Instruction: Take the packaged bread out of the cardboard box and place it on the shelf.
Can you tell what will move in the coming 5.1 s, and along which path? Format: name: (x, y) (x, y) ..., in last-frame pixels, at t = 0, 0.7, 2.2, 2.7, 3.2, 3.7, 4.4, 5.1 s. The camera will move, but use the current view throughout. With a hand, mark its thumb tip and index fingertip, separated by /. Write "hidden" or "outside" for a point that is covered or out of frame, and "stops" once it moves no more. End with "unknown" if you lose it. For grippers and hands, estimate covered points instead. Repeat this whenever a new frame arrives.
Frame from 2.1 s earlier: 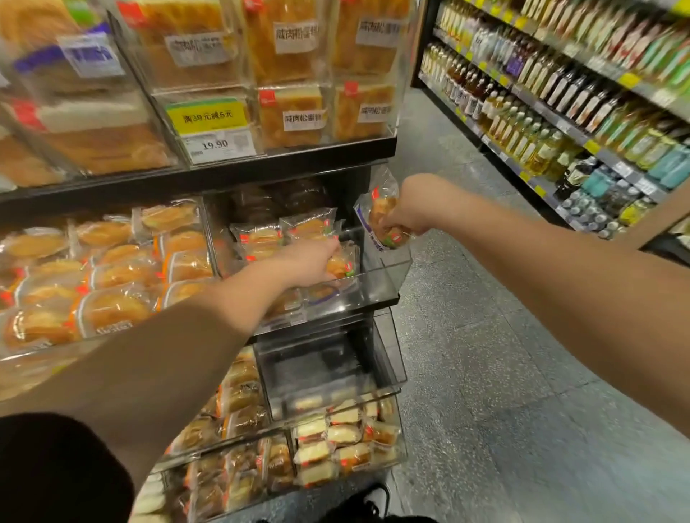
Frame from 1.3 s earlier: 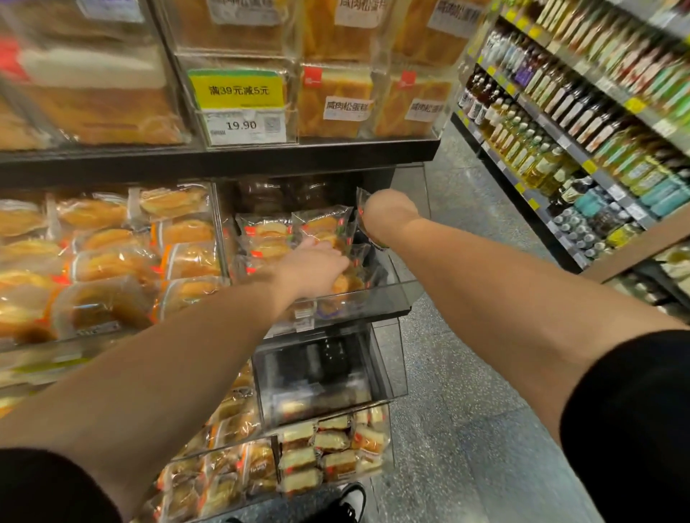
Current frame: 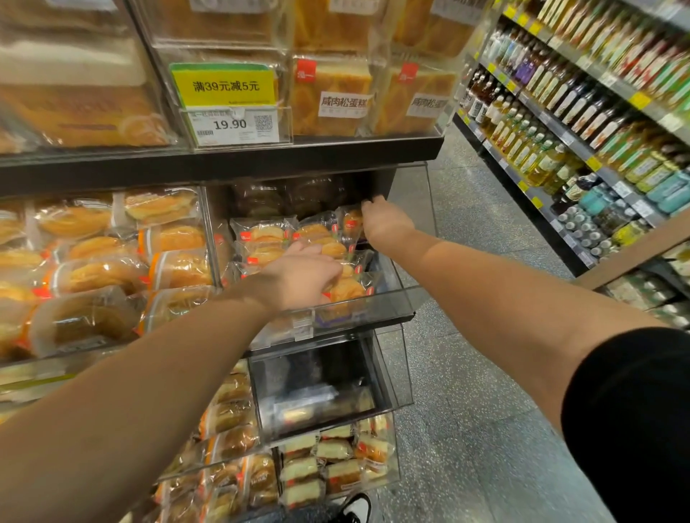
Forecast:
left hand: (333, 295)/(331, 284) (329, 285)/(329, 263) unknown
right hand: (377, 227)/(368, 206) (394, 231)/(402, 211) unknown

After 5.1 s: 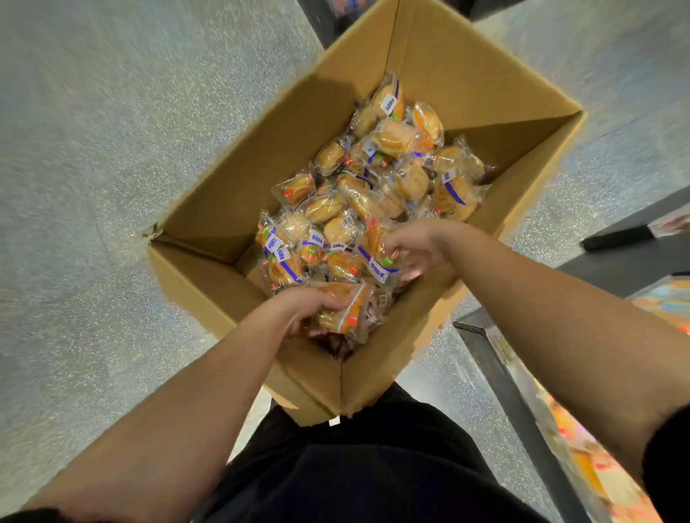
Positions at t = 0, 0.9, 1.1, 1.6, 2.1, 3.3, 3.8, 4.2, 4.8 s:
bread packet with orange stripe: (343, 307) (412, 446) outside outside outside outside outside outside outside
bread packet with purple stripe: (379, 251) (495, 509) outside outside outside hidden outside outside outside
left hand: (355, 304)/(339, 309) (391, 484)/(420, 407) outside outside unknown
right hand: (385, 256)/(382, 255) outside/(504, 507) outside outside outside unknown

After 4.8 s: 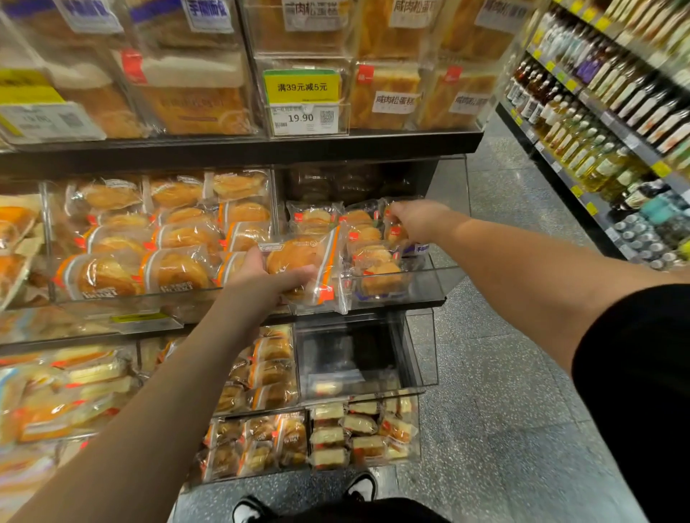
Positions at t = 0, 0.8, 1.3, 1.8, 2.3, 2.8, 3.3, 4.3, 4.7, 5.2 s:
bread packet with orange stripe: (303, 265) (286, 274) (149, 264) (70, 213) (75, 218) (85, 226) stops
left hand: (315, 268)/(278, 253) (294, 289)/(264, 239) (136, 283)/(119, 204) (66, 239)/(39, 189) (55, 245)/(60, 201) (23, 254)/(23, 203) outside unknown
right hand: (408, 238)/(395, 218) (348, 208)/(353, 217) (128, 250)/(168, 244) (63, 195)/(108, 220) (89, 219)/(95, 196) (103, 234)/(121, 193) outside/(6, 507) outside outside outside

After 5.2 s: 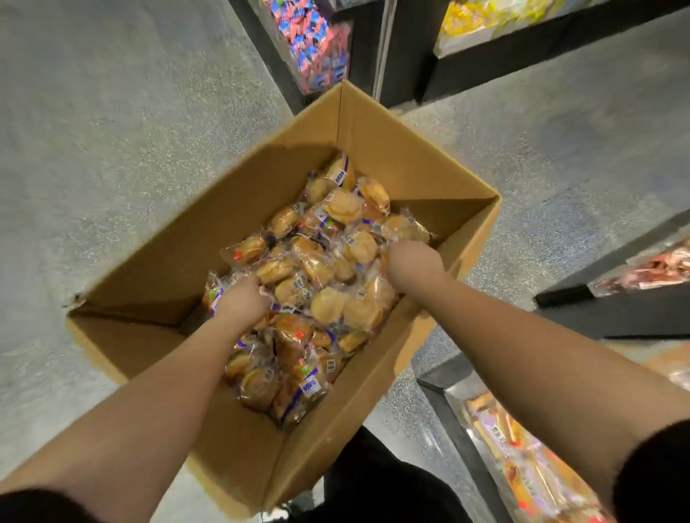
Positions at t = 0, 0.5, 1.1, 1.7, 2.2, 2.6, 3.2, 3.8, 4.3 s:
bread packet with purple stripe: hidden (398, 236) (396, 228) (362, 410) outside outside hidden hidden hidden
bread packet with purple stripe: (275, 270) (275, 270) (272, 266) (292, 355) outside outside hidden hidden hidden
left hand: (266, 295)/(258, 284) (276, 283)/(262, 261) (270, 279)/(262, 275) (304, 408)/(283, 372) outside outside unknown
right hand: (405, 265)/(400, 270) (390, 248)/(400, 237) (381, 239)/(417, 220) (334, 404)/(389, 348) outside outside unknown

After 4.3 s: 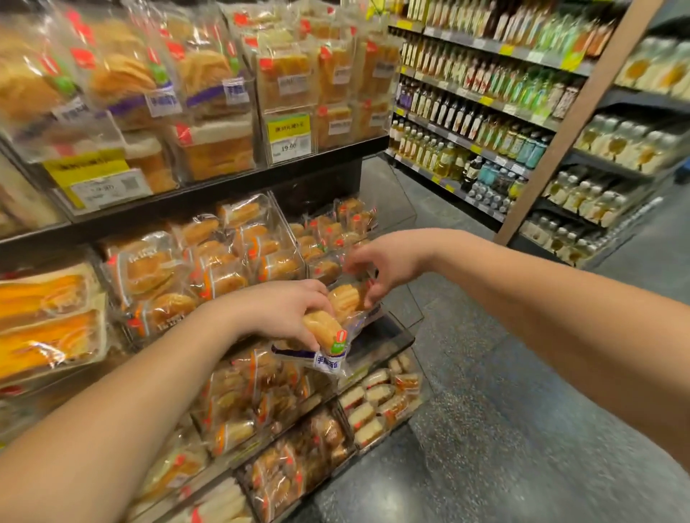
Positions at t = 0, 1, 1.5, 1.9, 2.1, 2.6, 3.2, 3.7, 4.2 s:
bread packet with purple stripe: (347, 299) (391, 201) (378, 221) (366, 231) (364, 231) (376, 222) stops
bread packet with purple stripe: (321, 338) (348, 270) (358, 262) (356, 265) (355, 264) (356, 240) (381, 202) (389, 192) (385, 208)
left hand: (325, 347)/(340, 316) (364, 267)/(339, 246) (370, 256)/(347, 239) (368, 258)/(342, 241) (366, 258)/(344, 244) (369, 234)/(342, 220) (381, 189)/(362, 185) (383, 184)/(370, 180) (351, 243)/(349, 245)
right hand: (363, 307)/(342, 271) (380, 205)/(380, 193) (378, 225)/(375, 214) (377, 226)/(363, 222) (378, 226)/(358, 224) (355, 192)/(356, 198) (397, 197)/(390, 183) (397, 194)/(387, 184) (389, 206)/(376, 195)

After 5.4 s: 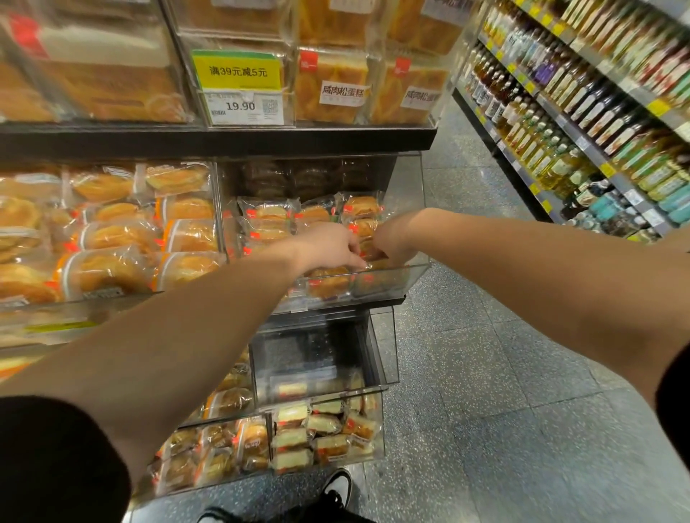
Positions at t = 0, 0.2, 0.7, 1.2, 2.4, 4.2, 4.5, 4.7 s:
left hand: (367, 261)/(360, 258) (368, 261)/(364, 259) (374, 262)/(358, 264) (366, 263)/(357, 240) outside unknown
right hand: (393, 256)/(388, 252) (401, 266)/(401, 248) (401, 254)/(402, 245) (403, 255)/(402, 241) outside outside outside outside

